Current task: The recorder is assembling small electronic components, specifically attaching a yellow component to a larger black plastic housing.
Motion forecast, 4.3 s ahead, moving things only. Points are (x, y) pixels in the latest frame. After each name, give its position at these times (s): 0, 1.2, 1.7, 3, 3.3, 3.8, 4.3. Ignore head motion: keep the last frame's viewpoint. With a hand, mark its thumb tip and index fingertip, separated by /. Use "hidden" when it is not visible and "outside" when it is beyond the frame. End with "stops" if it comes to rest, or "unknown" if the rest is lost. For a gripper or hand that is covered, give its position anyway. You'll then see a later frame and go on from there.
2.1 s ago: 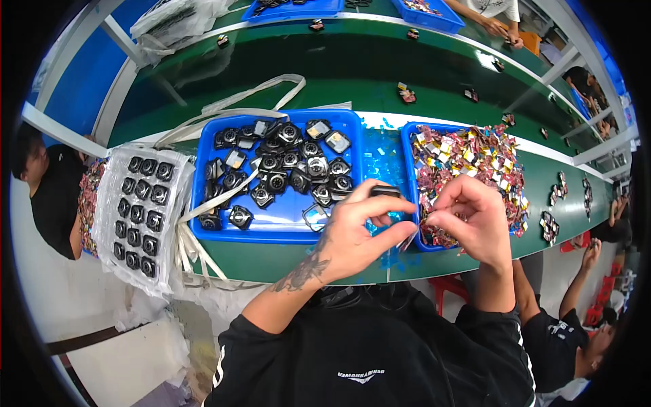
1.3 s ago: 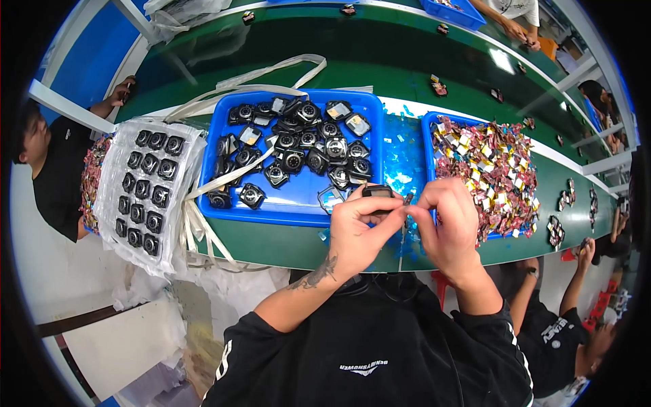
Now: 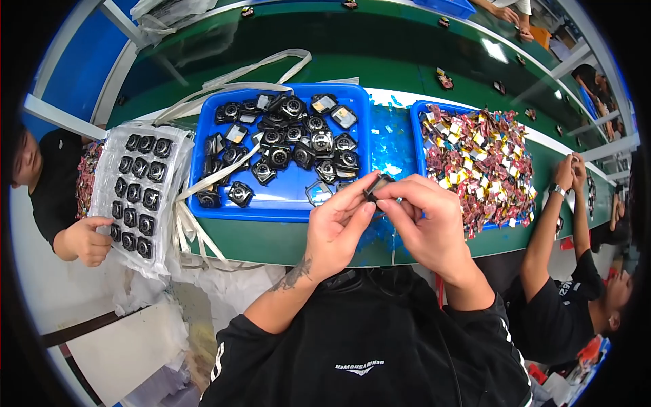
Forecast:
black plastic watch housing: (377, 187) (384, 198) (375, 206) (372, 213) (374, 214) (377, 206) (361, 204)
red circuit board with yellow battery: (391, 203) hidden hidden (364, 242) (361, 216) (372, 218) (357, 212)
left hand: (370, 206)/(372, 171) (373, 214)/(377, 178) (364, 222)/(368, 190) (370, 236)/(377, 221) (372, 230)/(378, 217) (375, 230)/(380, 202) (366, 224)/(348, 176)
right hand: (387, 203)/(385, 192) (386, 205)/(398, 208) (378, 216)/(401, 221) (395, 217)/(390, 213) (391, 221)/(392, 218) (389, 220)/(400, 202) (374, 215)/(378, 183)

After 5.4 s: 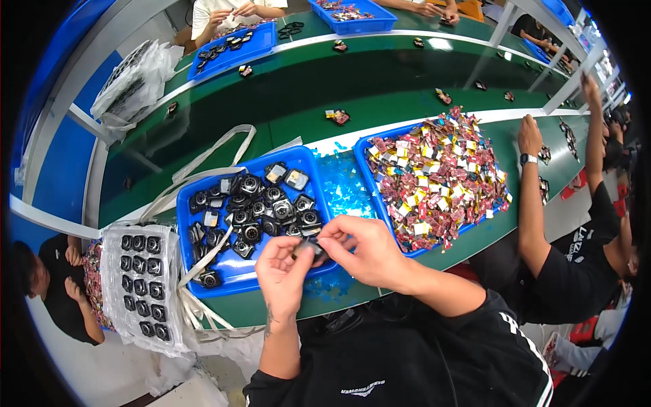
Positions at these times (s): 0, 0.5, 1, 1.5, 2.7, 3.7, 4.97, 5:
black plastic watch housing: (308, 250) (312, 240) (335, 234) (318, 230) (325, 242) (339, 242) (323, 234) (327, 233)
red circuit board with yellow battery: hidden (401, 151) (381, 241) (336, 231) (339, 270) (354, 257) (345, 258) (348, 261)
left hand: (307, 249)/(301, 237) (313, 242)/(311, 223) (360, 254)/(356, 243) (337, 242)/(338, 234) (330, 257)/(314, 224) (337, 264)/(331, 235) (317, 257)/(290, 222) (318, 256)/(290, 221)
right hand: (323, 248)/(323, 241) (407, 163)/(408, 158) (367, 244)/(373, 236) (370, 234)/(365, 221) (341, 263)/(337, 256) (346, 256)/(347, 250) (342, 266)/(346, 252) (340, 270)/(345, 257)

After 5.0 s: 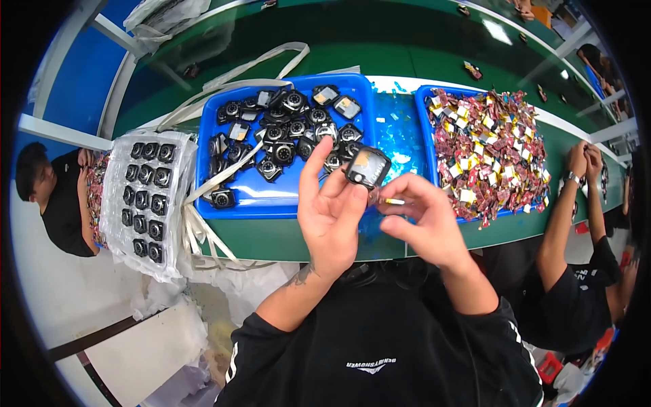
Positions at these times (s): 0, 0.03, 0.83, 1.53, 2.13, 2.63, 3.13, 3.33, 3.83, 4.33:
black plastic watch housing: (368, 168) (377, 163) (389, 205) (378, 215) (378, 200) (399, 48) (473, 60) stops
red circuit board with yellow battery: (387, 201) (388, 205) (391, 230) (384, 237) (384, 227) (386, 50) (400, 52) stops
black plastic watch housing: (270, 168) (270, 168) (270, 168) (270, 168) (270, 168) (270, 168) (273, 175) (274, 177) (342, 217) (358, 205)
left hand: (359, 191)/(335, 143) (360, 190)/(335, 142) (375, 222)/(382, 210) (379, 234)/(381, 223) (378, 224)/(386, 199) (276, 183)/(259, 160) (277, 185)/(264, 165) (287, 188)/(265, 168) (346, 221)/(342, 199) (354, 203)/(362, 191)
right hand: (382, 209)/(389, 194) (378, 213)/(386, 200) (409, 220)/(406, 208) (396, 231)/(403, 210) (393, 209)/(406, 189) (398, 55)/(404, 44) (411, 99)/(413, 87) (387, 172)/(389, 159) (342, 215)/(337, 202) (444, 125)/(438, 110)

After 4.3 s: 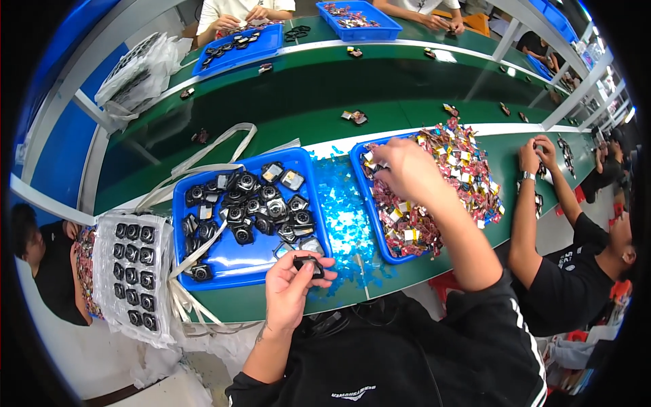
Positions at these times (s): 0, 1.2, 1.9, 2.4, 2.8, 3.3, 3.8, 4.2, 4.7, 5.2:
black plastic watch housing: (308, 266) (316, 237) (320, 258) (311, 270) (310, 276) (314, 274) (299, 254) (303, 250) (286, 243) (314, 253)
red circuit board with yellow battery: (374, 163) (414, 195) (352, 260) (352, 270) (348, 283) (350, 287) (346, 254) (344, 251) (341, 256) (340, 260)
left hand: (310, 263)/(317, 251) (346, 253)/(346, 236) (354, 274)/(351, 265) (345, 281)/(341, 272) (340, 287)/(338, 281) (341, 287)/(340, 279) (337, 267)/(332, 260) (318, 256)/(311, 224) (300, 250)/(292, 223) (327, 267)/(323, 235)
right hand: (383, 176)/(375, 164) (418, 198)/(415, 187) (352, 260)/(349, 247) (352, 265)/(354, 266) (348, 278)/(348, 280) (350, 279)/(352, 283) (346, 254)/(341, 243) (350, 246)/(344, 240) (351, 254)/(348, 250) (337, 257)/(333, 251)

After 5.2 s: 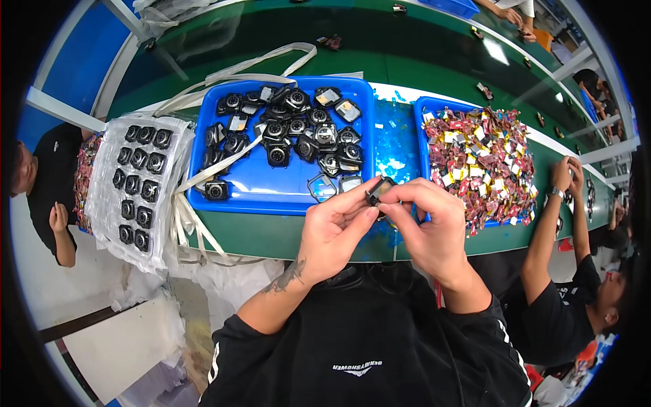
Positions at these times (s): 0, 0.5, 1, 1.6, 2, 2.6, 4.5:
black plastic watch housing: (380, 190) (381, 197) (382, 180) (374, 203) (381, 211) (382, 206) (458, 72)
red circuit board with yellow battery: (392, 209) (387, 220) (390, 212) (399, 221) (405, 243) (395, 230) (455, 65)
left hand: (373, 213)/(376, 177) (374, 218)/(380, 183) (367, 201)/(360, 164) (369, 220)/(375, 209) (374, 236)/(379, 224) (378, 233)/(383, 202) (269, 159)/(262, 140)
right hand: (388, 205)/(388, 197) (387, 208)/(396, 206) (369, 243)/(378, 192) (398, 230)/(400, 215) (403, 228)/(402, 225) (393, 224)/(413, 207) (437, 137)/(436, 124)

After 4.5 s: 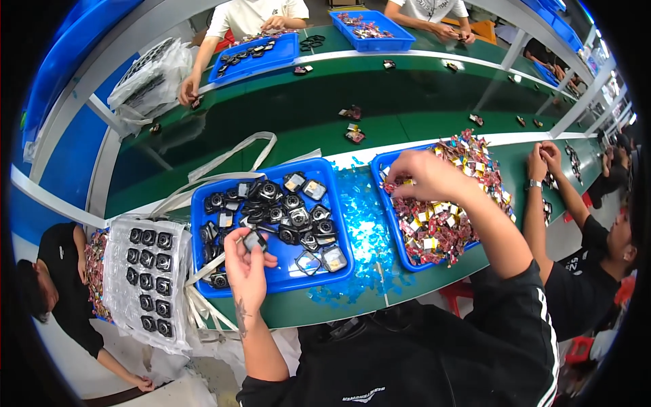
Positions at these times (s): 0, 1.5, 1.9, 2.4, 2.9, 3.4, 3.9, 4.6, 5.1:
black plastic watch housing: (253, 241) (365, 257) (347, 252) (344, 261) (340, 259) (343, 264) (338, 262) (336, 255) (349, 254)
red circuit board with yellow battery: (392, 187) (370, 228) (378, 264) (374, 269) (373, 282) (370, 290) (366, 290) (365, 270) (372, 260)
left hand: (260, 245)/(250, 231) (375, 257)/(382, 250) (376, 272)/(372, 262) (367, 275)/(363, 267) (369, 282)/(365, 277) (367, 289)/(361, 287) (362, 288)/(361, 281) (355, 271)/(357, 258) (343, 261)/(340, 227)
right hand: (399, 188)/(396, 176) (387, 231)/(385, 231) (380, 263)/(381, 261) (372, 262)/(372, 268) (371, 272)/(373, 270) (380, 273)/(376, 272) (375, 274)/(373, 274) (370, 260)/(365, 255) (373, 271)/(368, 265)

